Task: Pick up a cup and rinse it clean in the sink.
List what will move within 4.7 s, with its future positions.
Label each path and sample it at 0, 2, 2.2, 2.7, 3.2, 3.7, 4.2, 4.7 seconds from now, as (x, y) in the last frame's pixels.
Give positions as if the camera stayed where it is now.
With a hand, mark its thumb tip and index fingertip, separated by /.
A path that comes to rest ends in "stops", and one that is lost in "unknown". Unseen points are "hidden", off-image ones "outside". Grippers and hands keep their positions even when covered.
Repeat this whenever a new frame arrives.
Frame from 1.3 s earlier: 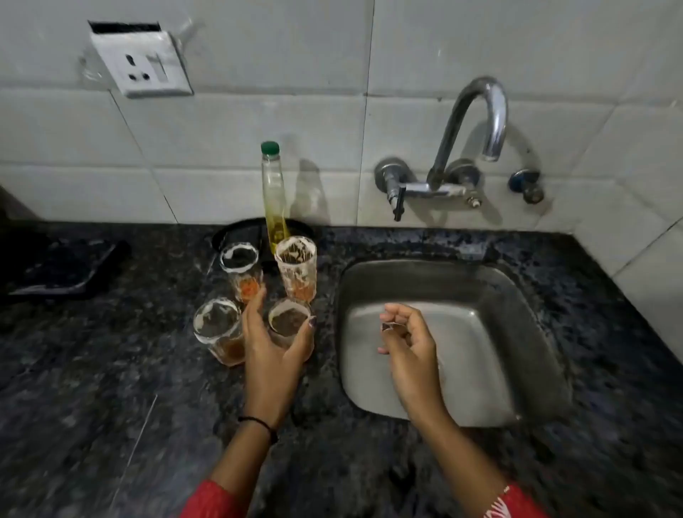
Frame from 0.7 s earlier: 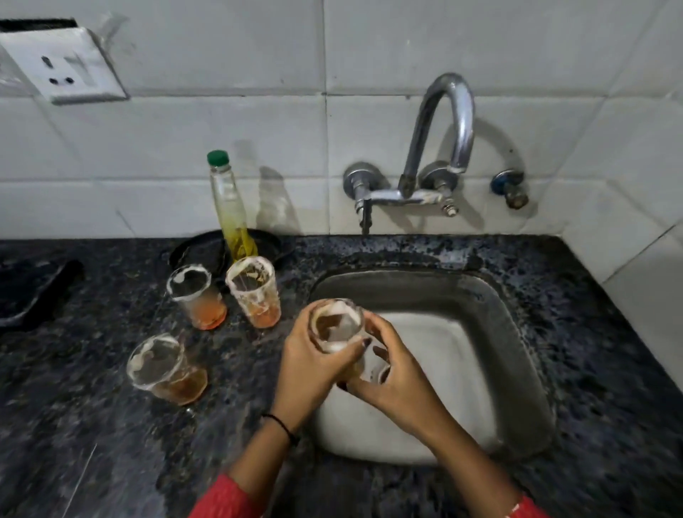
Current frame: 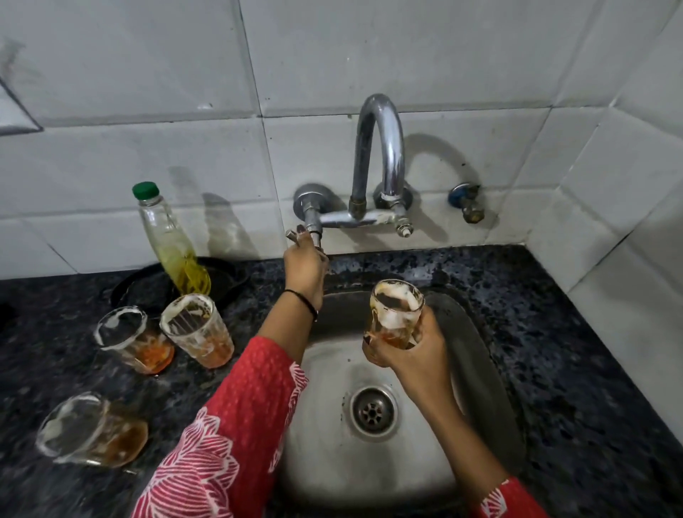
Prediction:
clear faceted drinking glass: (393, 320) (368, 373) (370, 362) (371, 368) (367, 358) (368, 334) (371, 332) (365, 340)
left hand: (303, 229)/(322, 242) (361, 347)/(387, 369) (354, 338)/(379, 356) (360, 341)/(381, 363) (358, 337)/(379, 352) (352, 312)/(375, 329) (351, 313)/(381, 330) (344, 314)/(379, 335)
right hand: (367, 342)/(396, 300) (368, 385)/(366, 374) (353, 375)/(345, 374) (362, 368)/(350, 362) (359, 356)/(350, 354) (360, 335)/(350, 332) (394, 328)/(364, 316) (369, 339)/(357, 337)

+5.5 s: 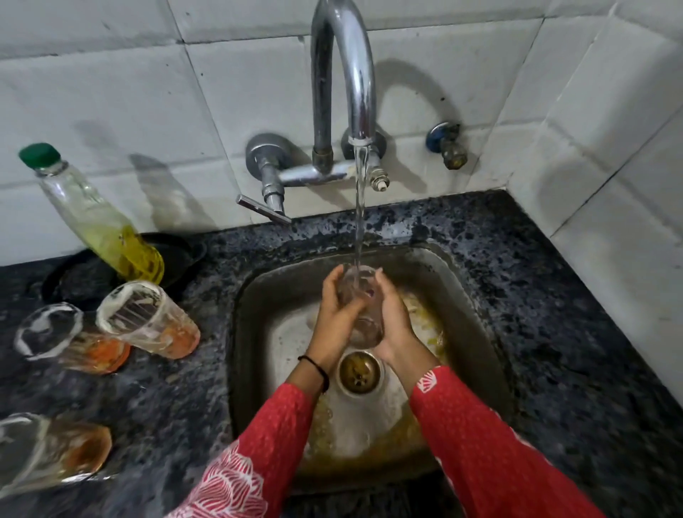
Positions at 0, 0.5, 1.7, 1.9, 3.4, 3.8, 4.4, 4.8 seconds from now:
clear faceted drinking glass: (361, 304) (346, 299) (351, 304) (352, 306) (342, 315) (346, 313) (346, 306) (348, 291)
left hand: (368, 297)/(354, 268) (369, 316)/(348, 285) (374, 319)/(357, 289) (372, 308)/(375, 289) (356, 307)/(362, 286) (364, 312)/(365, 290) (365, 297)/(360, 278) (365, 320)/(348, 276)
right hand: (376, 269)/(349, 280) (337, 281)/(341, 294) (343, 271)/(350, 291) (348, 259)/(347, 275) (348, 270)/(348, 286) (350, 270)/(347, 289) (351, 257)/(351, 280) (351, 300)/(335, 297)

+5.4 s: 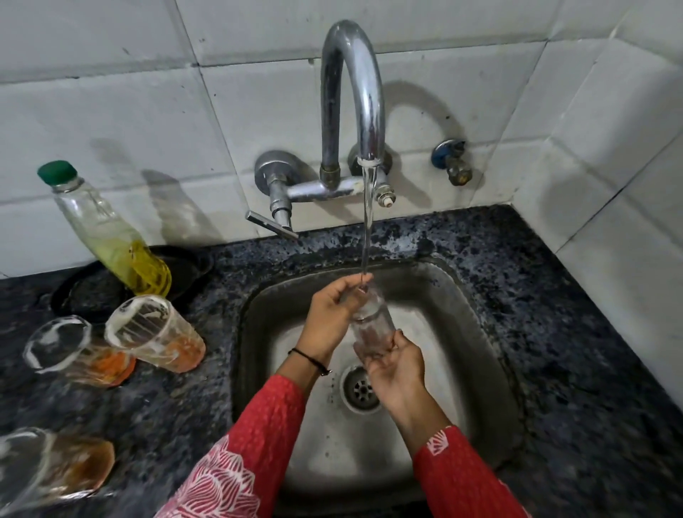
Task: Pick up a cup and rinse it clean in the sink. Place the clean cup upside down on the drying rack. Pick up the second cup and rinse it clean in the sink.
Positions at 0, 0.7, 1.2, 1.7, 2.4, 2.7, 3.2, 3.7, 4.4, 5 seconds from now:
clear faceted drinking glass: (369, 319) (349, 306) (357, 288) (330, 429) outside outside outside outside outside outside
clear faceted drinking glass: (52, 468) (52, 468) (52, 468) (52, 468) (52, 468) (52, 468) (52, 468) (52, 468) (52, 468) (75, 463)
left hand: (363, 290)/(369, 277) (356, 334)/(352, 287) (284, 222)/(281, 206) (327, 450)/(318, 395) outside outside outside outside outside (71, 505)/(24, 454)
right hand: (394, 330)/(379, 329) (330, 291)/(355, 265) (334, 277)/(368, 244) (361, 399)/(328, 421) outside outside outside outside outside outside/(49, 448)

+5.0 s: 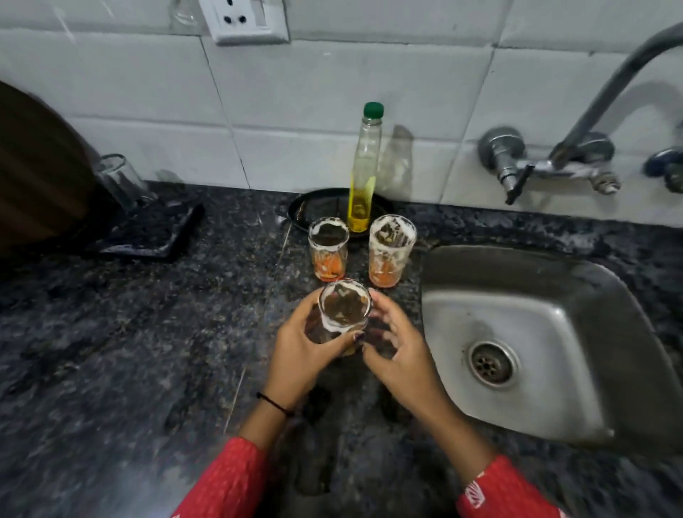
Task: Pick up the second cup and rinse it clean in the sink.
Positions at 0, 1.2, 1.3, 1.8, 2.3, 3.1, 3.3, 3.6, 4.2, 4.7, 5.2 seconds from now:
clear faceted drinking glass: (345, 314) (580, 273) (578, 271) (545, 308) (517, 313) (524, 309) (513, 299) (525, 293) (516, 295) (515, 291) (514, 287)
chrome tap lever handle: (519, 185) (502, 185) stops
left hand: (358, 335)/(338, 291) (507, 160)/(517, 200) (503, 161)/(517, 207) (549, 288)/(569, 299) (508, 290)/(527, 306) (508, 279)/(520, 291) (496, 269)/(544, 289) (510, 268)/(528, 278) (518, 261)/(536, 282) (506, 259)/(545, 281) (502, 268)/(539, 281)
right hand: (360, 345)/(364, 289) (577, 282)/(614, 228) (576, 282)/(612, 229) (573, 294)/(555, 287) (546, 316)/(529, 301) (520, 293)/(509, 297) (523, 305)/(508, 298) (516, 293)/(509, 286) (531, 315)/(519, 308) (528, 293)/(509, 290) (528, 285)/(514, 281)

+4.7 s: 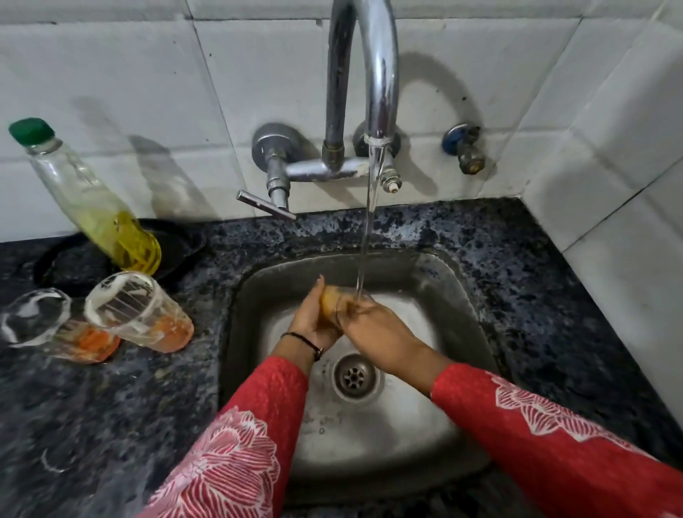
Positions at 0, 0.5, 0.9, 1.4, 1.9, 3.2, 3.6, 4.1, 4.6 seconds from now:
clear faceted drinking glass: (343, 308) (343, 302) (344, 311) (352, 305) (343, 316) (352, 314) (351, 323) (353, 313) (353, 314)
left hand: (325, 274)/(361, 295) (324, 285)/(361, 293) (321, 289)/(360, 302) (330, 296)/(361, 304) (311, 289)/(329, 294) (367, 315)/(372, 304) (377, 322)/(377, 308) (379, 326)/(361, 294) (378, 317)/(369, 300)
right hand: (344, 314)/(330, 311) (343, 306)/(333, 301) (348, 321)/(342, 313) (349, 307)/(343, 305) (376, 305)/(364, 312) (352, 270)/(349, 287) (349, 278)/(351, 297) (344, 279)/(356, 298) (347, 273)/(348, 290)

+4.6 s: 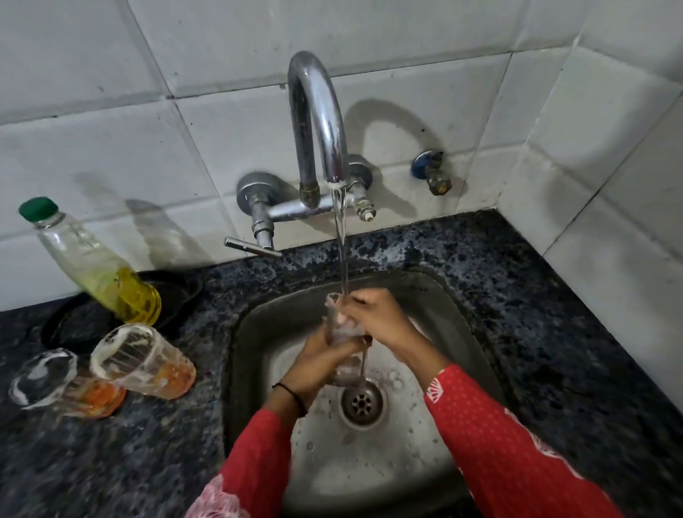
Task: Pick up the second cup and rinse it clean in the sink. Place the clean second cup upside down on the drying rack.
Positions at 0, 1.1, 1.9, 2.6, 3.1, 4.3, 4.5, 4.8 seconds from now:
clear faceted drinking glass: (346, 339) (351, 345) (348, 336) (346, 338) (343, 331) (350, 428) (356, 433) (353, 471)
left hand: (370, 339)/(360, 323) (369, 338)/(372, 329) (366, 343)/(365, 326) (330, 326)/(344, 321) (342, 347)/(336, 332) (325, 392)/(335, 401) (335, 421)/(347, 394) (367, 517)/(337, 424)
right hand: (335, 300)/(338, 316) (341, 296)/(343, 315) (332, 291)/(339, 313) (355, 329)/(350, 322) (356, 300)/(345, 308) (325, 367)/(318, 389) (350, 382)/(333, 416) (346, 423)/(328, 464)

